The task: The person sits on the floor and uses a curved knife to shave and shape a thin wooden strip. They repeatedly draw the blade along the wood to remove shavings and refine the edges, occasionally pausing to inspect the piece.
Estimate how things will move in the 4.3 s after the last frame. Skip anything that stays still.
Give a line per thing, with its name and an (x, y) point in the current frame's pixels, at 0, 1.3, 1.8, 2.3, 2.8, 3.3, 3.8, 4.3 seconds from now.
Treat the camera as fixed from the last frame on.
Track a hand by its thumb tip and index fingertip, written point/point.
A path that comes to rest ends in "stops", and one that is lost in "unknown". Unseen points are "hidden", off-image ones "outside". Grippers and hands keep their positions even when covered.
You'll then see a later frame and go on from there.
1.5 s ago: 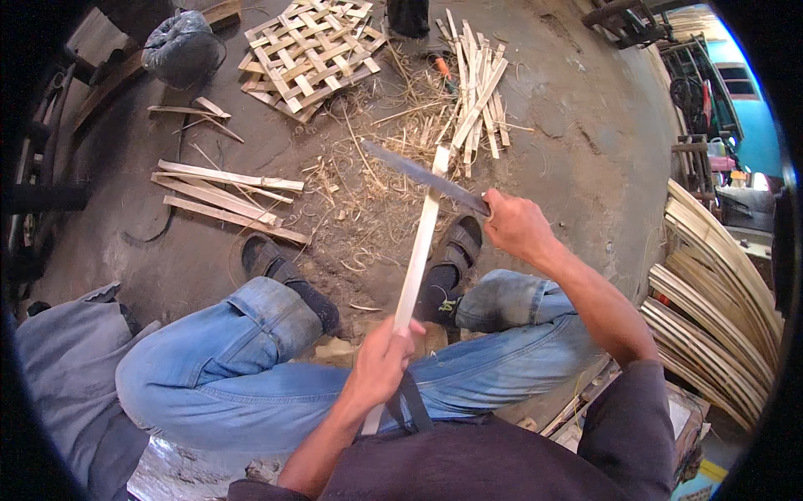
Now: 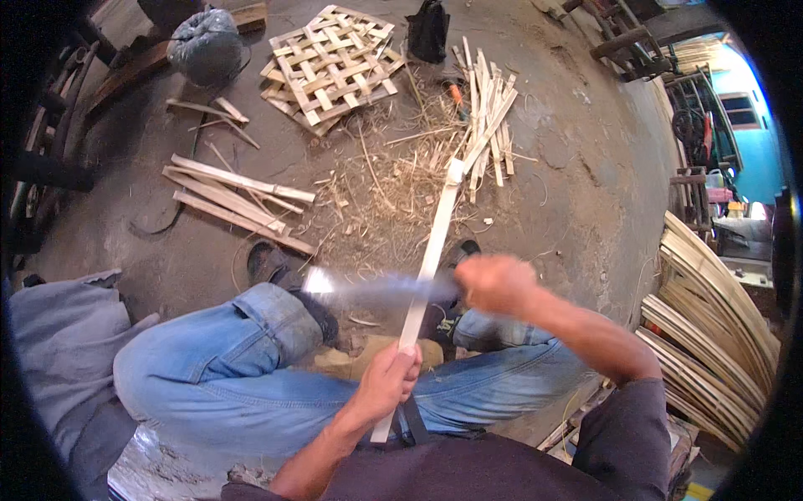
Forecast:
long knife with wooden handle: (412, 289) (396, 329) (432, 236) (500, 189) (456, 183) (406, 287) (406, 281) (416, 238)
thin pale bamboo strip: (418, 301) (380, 297) (399, 318) (400, 324) (405, 330) (381, 322) (378, 320) (386, 325)
left hand: (413, 352)/(417, 367) (383, 342)/(389, 354) (394, 369)/(397, 385) (387, 384)/(388, 402) (406, 308)/(433, 315) (395, 311)/(400, 322) (387, 311)/(396, 323) (391, 308)/(395, 335)
right hand: (474, 282)/(472, 278) (453, 327)/(455, 319) (482, 270)/(483, 261) (490, 217)/(498, 212) (419, 236)/(426, 224) (475, 275)/(478, 266) (472, 286)/(478, 276) (477, 265)/(478, 250)

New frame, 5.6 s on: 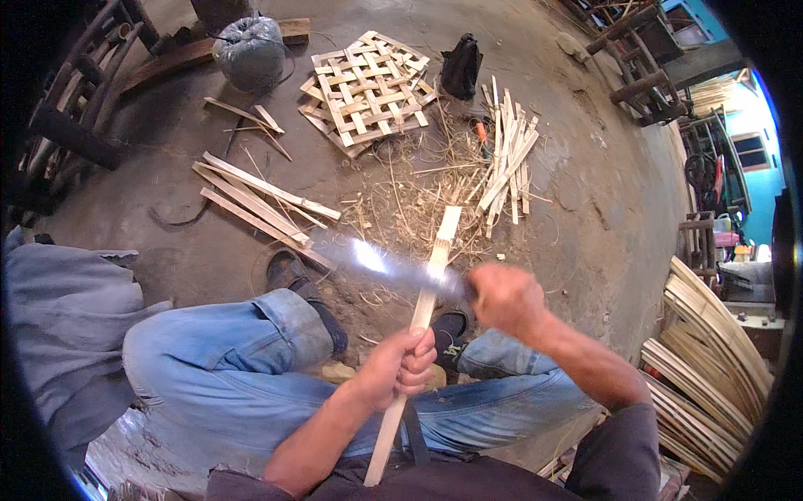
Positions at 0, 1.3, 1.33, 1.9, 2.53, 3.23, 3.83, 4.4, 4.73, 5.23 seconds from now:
long knife with wooden handle: (424, 276) (506, 225) (479, 240) (477, 197) (454, 248) (446, 242) (434, 253) (429, 251) (411, 281) (405, 276)
thin pale bamboo strip: (415, 341) (417, 346) (416, 345) (410, 344) (398, 351) (392, 362) (397, 346) stops
left hand: (419, 327)/(413, 349) (416, 327)/(425, 356) (419, 330)/(431, 352) (424, 317)/(444, 316) (415, 309)/(421, 325) (410, 309)/(417, 323) (412, 306)/(414, 326) (414, 308)/(414, 328) (415, 310)/(414, 331) (412, 315)/(424, 321)
right hand: (487, 275)/(487, 272) (508, 268)/(511, 257) (500, 280)/(501, 273) (441, 237)/(451, 233) (480, 285)/(483, 276) (479, 288)/(480, 279) (479, 287)/(481, 278) (472, 286)/(475, 277) (474, 279)/(477, 271) (469, 293)/(470, 288)

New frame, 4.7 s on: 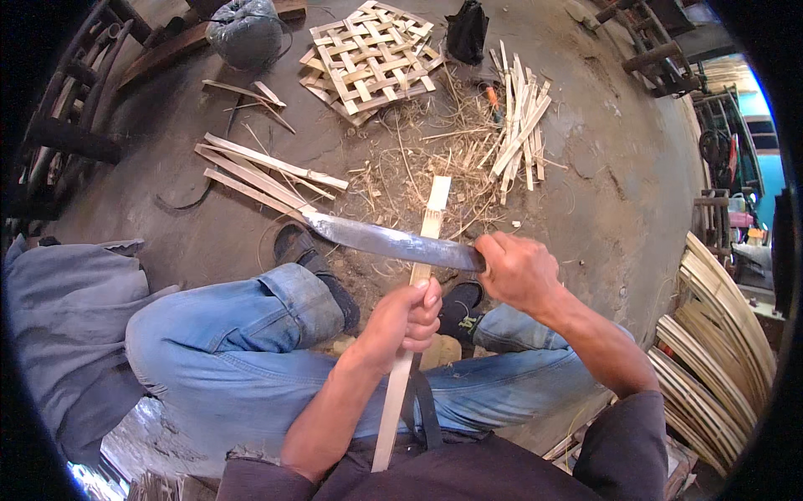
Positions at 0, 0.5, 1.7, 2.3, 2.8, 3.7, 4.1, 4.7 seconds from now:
long knife with wooden handle: (422, 249) (415, 244) (434, 207) (501, 176) (481, 208) (440, 227) (432, 241) (438, 250)
thin pale bamboo strip: (412, 323) (406, 323) (410, 319) (399, 304) (412, 289) (419, 293) (421, 297) (428, 308)
left hand: (425, 280)/(425, 303) (422, 286)/(435, 292) (426, 292)/(441, 293) (404, 258)/(434, 268) (415, 275)/(442, 281) (427, 298)/(429, 325) (428, 296)/(428, 322) (431, 306)/(430, 335)
right hand: (489, 247)/(492, 238) (483, 261)/(484, 256) (467, 249)/(472, 236) (477, 218)/(483, 214) (465, 241)/(476, 226) (508, 253)/(509, 242) (492, 260)/(494, 252) (506, 247)/(509, 242)

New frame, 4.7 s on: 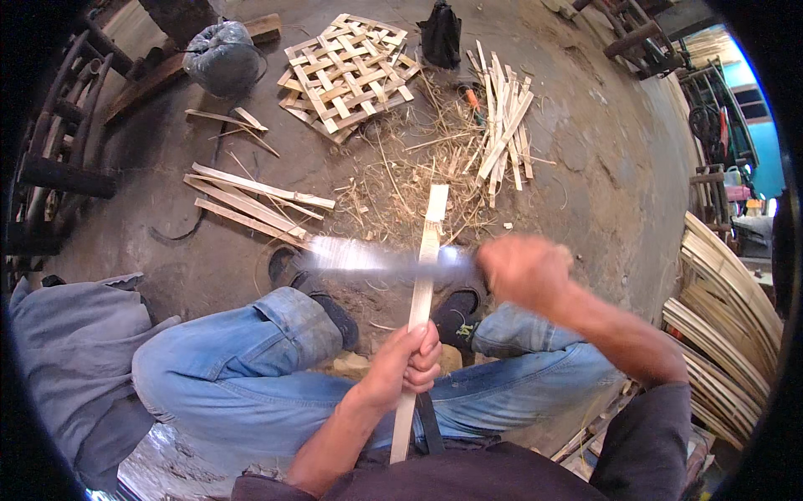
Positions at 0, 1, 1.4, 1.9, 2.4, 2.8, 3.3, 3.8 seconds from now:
long knife with wooden handle: (427, 263) (431, 270) (471, 176) (429, 259) (451, 226) (466, 212) (454, 235) (479, 215)
left hand: (422, 320)/(423, 348) (429, 319)/(424, 344) (430, 313)/(443, 335) (403, 298)/(419, 315) (419, 306)/(429, 329) (412, 309)/(425, 332) (425, 316)/(434, 319) (423, 322)/(431, 333)
right hand: (495, 255)/(497, 249) (489, 265)/(490, 258) (498, 222)/(501, 212) (485, 273)/(485, 265) (499, 244)/(502, 238) (505, 238)/(504, 233) (504, 260)/(505, 251) (509, 242)/(511, 239)

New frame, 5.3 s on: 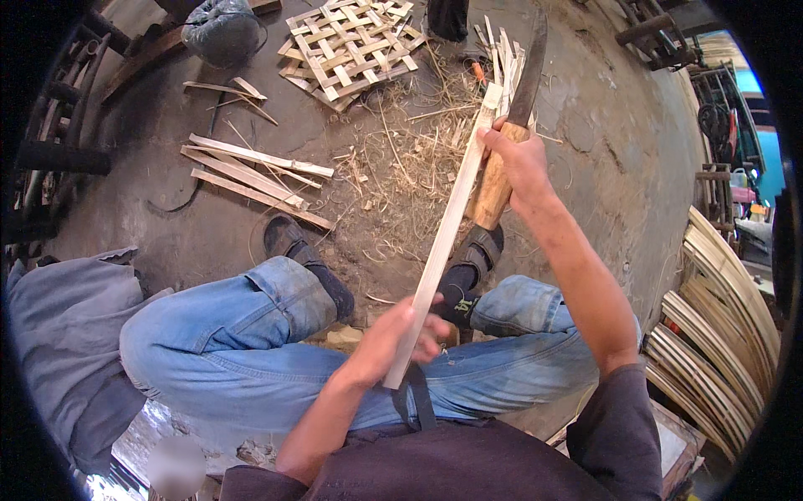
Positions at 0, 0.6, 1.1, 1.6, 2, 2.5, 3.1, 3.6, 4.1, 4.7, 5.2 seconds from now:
long knife with wooden handle: (518, 115) (442, 202) (509, 142) (461, 175) (450, 191) (506, 154) (472, 148) (552, 140) (455, 187) (452, 194) (458, 166)
thin pale bamboo strip: (445, 238) (414, 226) (440, 279) (415, 270) (415, 262) (403, 277) (417, 280) (282, 120) (356, 188) (361, 220) (393, 204)
left hand: (411, 298)/(435, 299) (399, 308)/(414, 317) (404, 358)/(412, 354) (399, 321)/(421, 332) (402, 322)/(412, 336) (394, 324)/(409, 325) (422, 279)/(431, 265) (343, 151)/(366, 143) (338, 171)/(325, 138) (308, 200)/(248, 155) (379, 195)/(371, 175)
right hand: (474, 134)/(482, 134) (496, 220)/(498, 212) (469, 164)/(473, 164) (507, 205)/(511, 201) (498, 220)/(501, 218) (497, 181)/(505, 178) (439, 205)/(454, 193) (506, 164)/(513, 159) (439, 236)/(443, 223) (421, 247)/(432, 226) (422, 225)/(437, 211)

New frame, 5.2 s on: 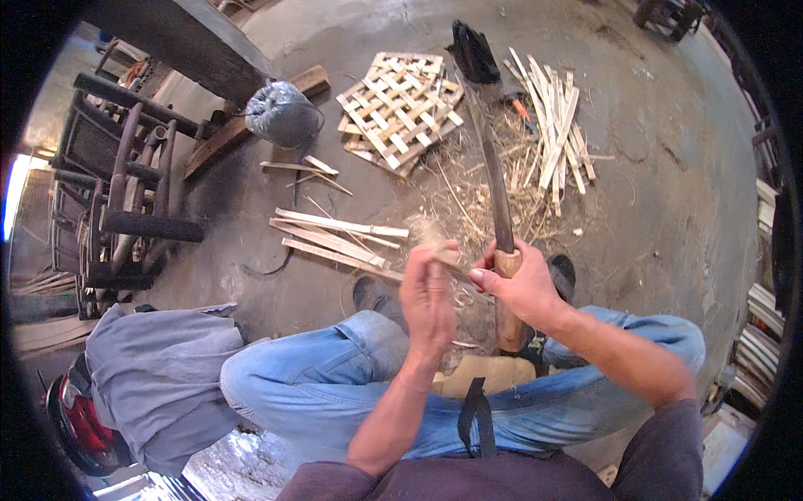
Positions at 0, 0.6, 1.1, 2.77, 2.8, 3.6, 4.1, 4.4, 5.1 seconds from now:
long knife with wooden handle: (501, 215) (465, 225) (448, 324) (470, 307) (470, 287) (461, 278) (449, 248) (478, 190) (457, 257)
thin pale bamboo strip: (445, 259) (404, 333) (434, 353) (453, 350) (451, 352) (456, 348) (445, 335) (448, 343) (439, 347)
left hand: (427, 256)/(422, 239) (417, 286)/(423, 270) (435, 346)/(452, 360) (456, 347)/(458, 370) (455, 345)/(457, 369) (462, 347)/(462, 371) (454, 330)/(466, 343) (454, 314)/(476, 325) (446, 314)/(464, 339)
right hand: (476, 274)/(489, 260) (514, 282)/(520, 261) (498, 308)/(497, 298) (526, 273)/(528, 268) (526, 271)/(527, 266) (523, 272)/(525, 268) (486, 275)/(500, 261) (448, 251)/(465, 236) (521, 253)/(517, 240)

